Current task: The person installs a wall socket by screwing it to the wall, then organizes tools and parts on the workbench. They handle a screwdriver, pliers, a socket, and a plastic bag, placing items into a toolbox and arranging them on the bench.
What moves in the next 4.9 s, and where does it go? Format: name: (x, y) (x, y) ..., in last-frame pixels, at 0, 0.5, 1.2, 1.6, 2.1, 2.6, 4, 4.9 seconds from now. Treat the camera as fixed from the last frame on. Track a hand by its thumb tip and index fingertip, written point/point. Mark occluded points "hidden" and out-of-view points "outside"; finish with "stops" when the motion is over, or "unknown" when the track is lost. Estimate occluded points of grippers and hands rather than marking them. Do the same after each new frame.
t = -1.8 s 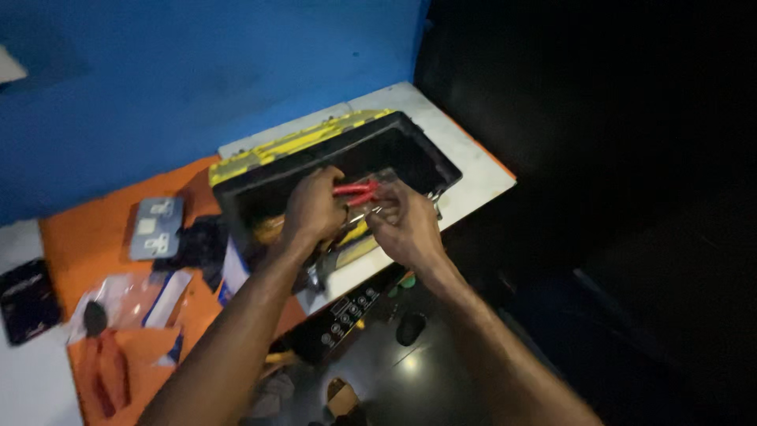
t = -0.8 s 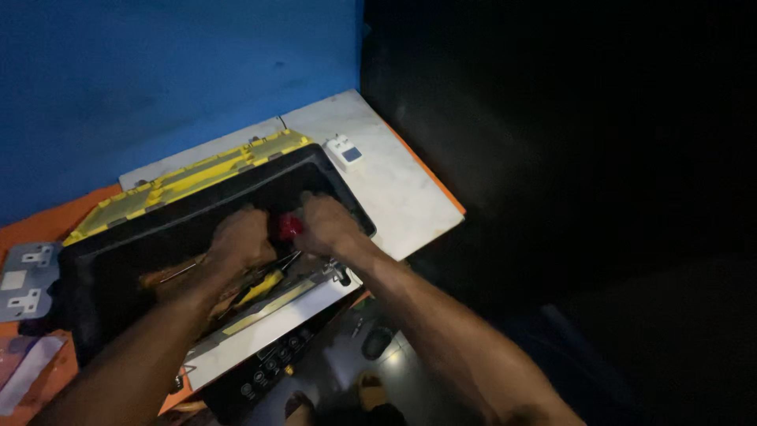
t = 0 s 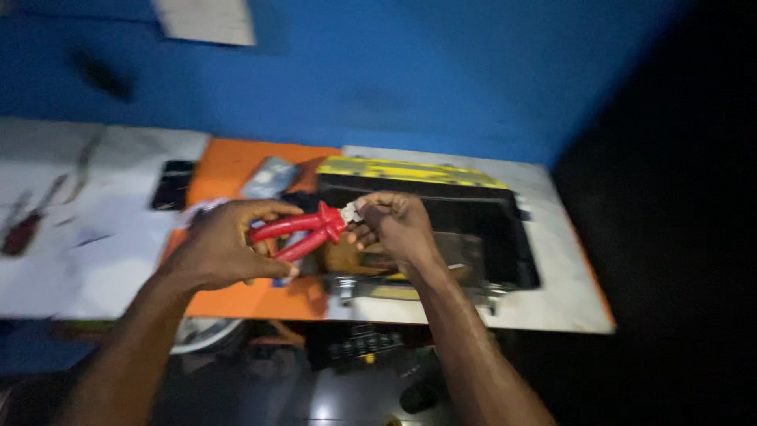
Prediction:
red-handled side cutters: (315, 226) (68, 289) outside (1, 220) (21, 199) (37, 202) stops
left hand: (295, 274)/(296, 221) (23, 354)/(30, 304) outside outside outside (27, 232)/(16, 214) (183, 306)/(198, 293) (405, 250)/(412, 243)
right hand: (360, 202)/(353, 212) (86, 247)/(85, 248) outside (6, 231)/(11, 224) (9, 209)/(20, 207) (23, 214)/(28, 215) (198, 314)/(221, 296) (437, 276)/(445, 267)

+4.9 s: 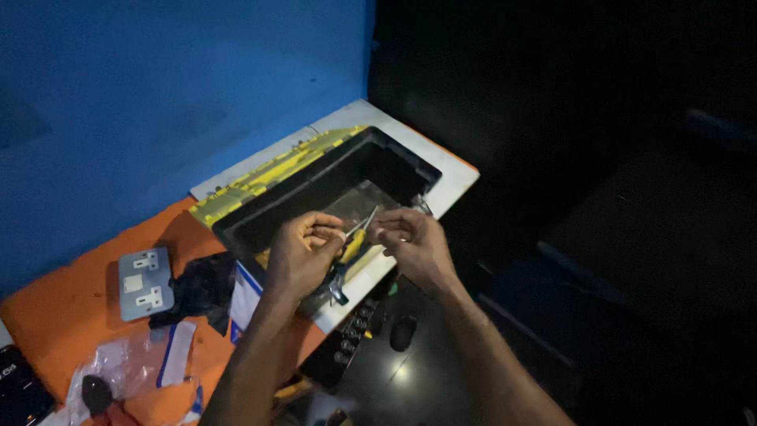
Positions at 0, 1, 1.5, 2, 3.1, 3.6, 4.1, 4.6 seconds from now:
black-handled flat screwdriver: hidden (342, 254) (338, 187) (337, 212) outside outside outside outside
left hand: (341, 238)/(340, 228) (334, 246)/(324, 246) (322, 211)/(325, 222) (332, 245)/(331, 251) outside outside outside outside
right hand: (382, 236)/(379, 224) (369, 198)/(373, 183) (379, 162)/(376, 160) (336, 190)/(329, 195) outside outside outside outside

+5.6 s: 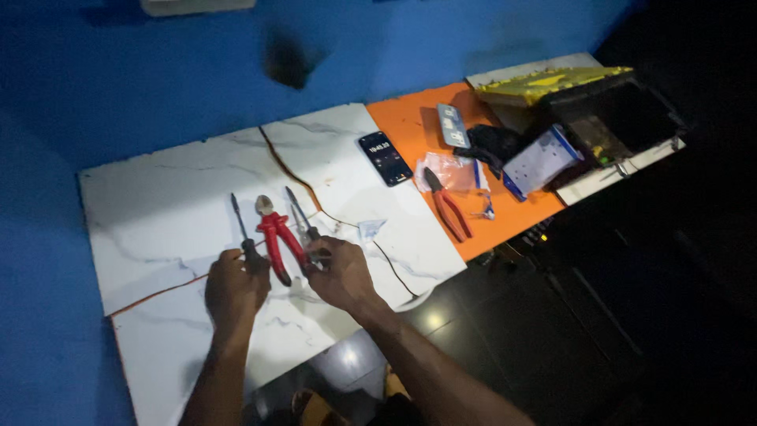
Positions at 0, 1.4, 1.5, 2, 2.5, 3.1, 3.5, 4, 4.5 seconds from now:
large yellow screwdriver: (662, 130) (662, 130) (662, 130) (662, 130) (662, 130) (602, 148) (616, 123) (675, 82) (659, 66)
left hand: (261, 254)/(244, 258) (706, 269)/(703, 279) (715, 254)/(710, 265) (722, 153)/(716, 159) (647, 105)/(641, 104) (597, 157)/(585, 151) (609, 136)/(598, 129) (649, 105)/(632, 95) (653, 91)/(629, 85)
right hand: (310, 269)/(308, 258) (677, 273)/(674, 258) (683, 256)/(680, 244) (711, 158)/(699, 151) (663, 115)/(649, 101) (618, 138)/(609, 137) (623, 126)/(616, 124) (704, 63)/(689, 54) (643, 126)/(640, 128)

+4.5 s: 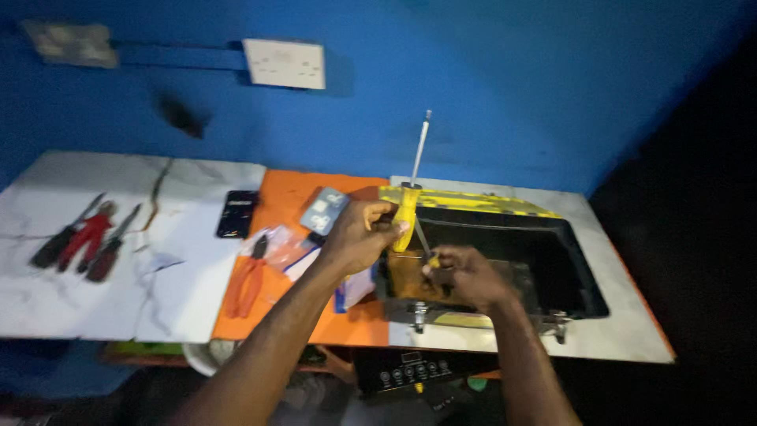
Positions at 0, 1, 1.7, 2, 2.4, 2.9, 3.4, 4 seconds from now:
large yellow screwdriver: (409, 201) outside outside (26, 239) (62, 232) (53, 230) (59, 228) (59, 228)
short dark-yellow screwdriver: (432, 258) (96, 309) (56, 247) (74, 240) (63, 238) (16, 232) outside outside
left hand: (405, 229)/(398, 216) outside outside (28, 254)/(26, 254) (61, 248)/(61, 250) (47, 240)/(47, 236) (25, 226)/(36, 223) (44, 236)/(42, 238)
right hand: (426, 272)/(426, 274) (104, 305)/(106, 309) (73, 242)/(73, 244) (95, 239)/(98, 240) (95, 238)/(99, 239) (64, 235)/(65, 239) (20, 238)/(13, 230) (33, 255)/(37, 250)

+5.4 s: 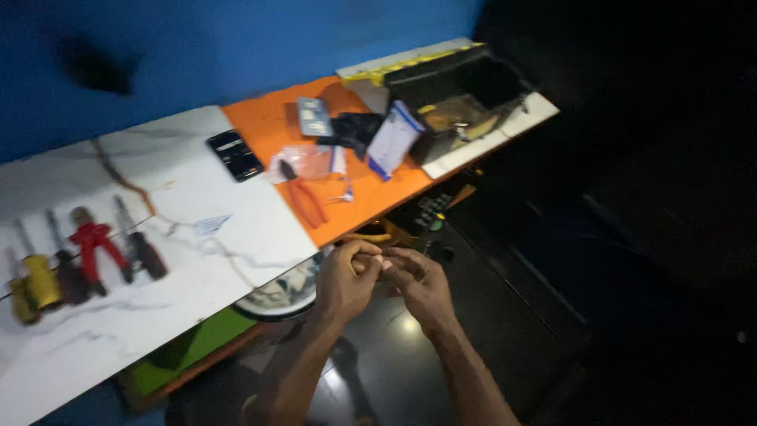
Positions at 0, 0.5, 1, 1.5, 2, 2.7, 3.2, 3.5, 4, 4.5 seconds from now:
slim yellow screwdriver: hidden (429, 105) (429, 105) (429, 105) (429, 105) (462, 96) (422, 101) (357, 186) (241, 258) (175, 241)
left hand: (380, 261)/(376, 253) (479, 192)/(471, 185) (471, 126)/(467, 118) (453, 104)/(443, 99) (446, 120)/(442, 113) (466, 98)/(460, 93) (439, 114)/(426, 113) (390, 195)/(368, 200) (269, 265)/(253, 272) (188, 254)/(161, 250)
right hand: (385, 264)/(385, 252) (500, 221)/(503, 212) (509, 145)/(509, 139) (513, 88)/(511, 83) (487, 95)/(483, 94) (488, 107)/(478, 102) (449, 92)/(430, 98) (373, 171)/(353, 172) (263, 263)/(239, 247) (181, 248)/(184, 245)

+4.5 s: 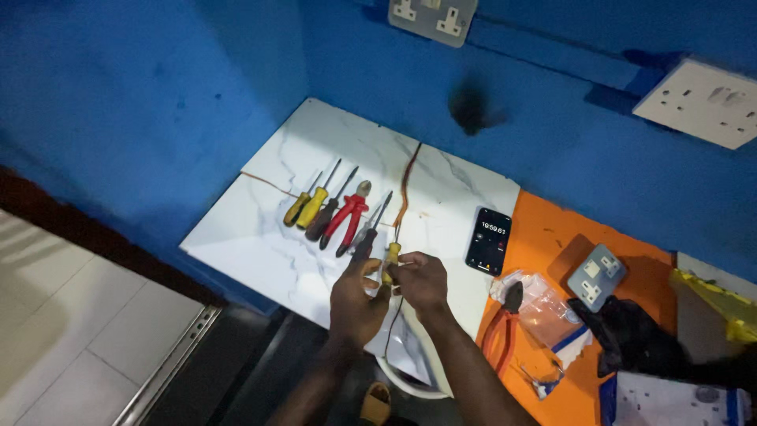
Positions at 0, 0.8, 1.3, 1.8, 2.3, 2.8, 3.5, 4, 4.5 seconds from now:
slim yellow screwdriver: (392, 257) (388, 243) (386, 237) stops
left hand: (385, 284)/(377, 261) (358, 216)/(357, 203) (396, 242)/(399, 252) (459, 319)/(473, 337) outside outside outside outside outside
right hand: (389, 265)/(393, 261) (394, 245)/(403, 242) (443, 266)/(419, 269) (487, 344)/(462, 320) outside outside outside outside outside

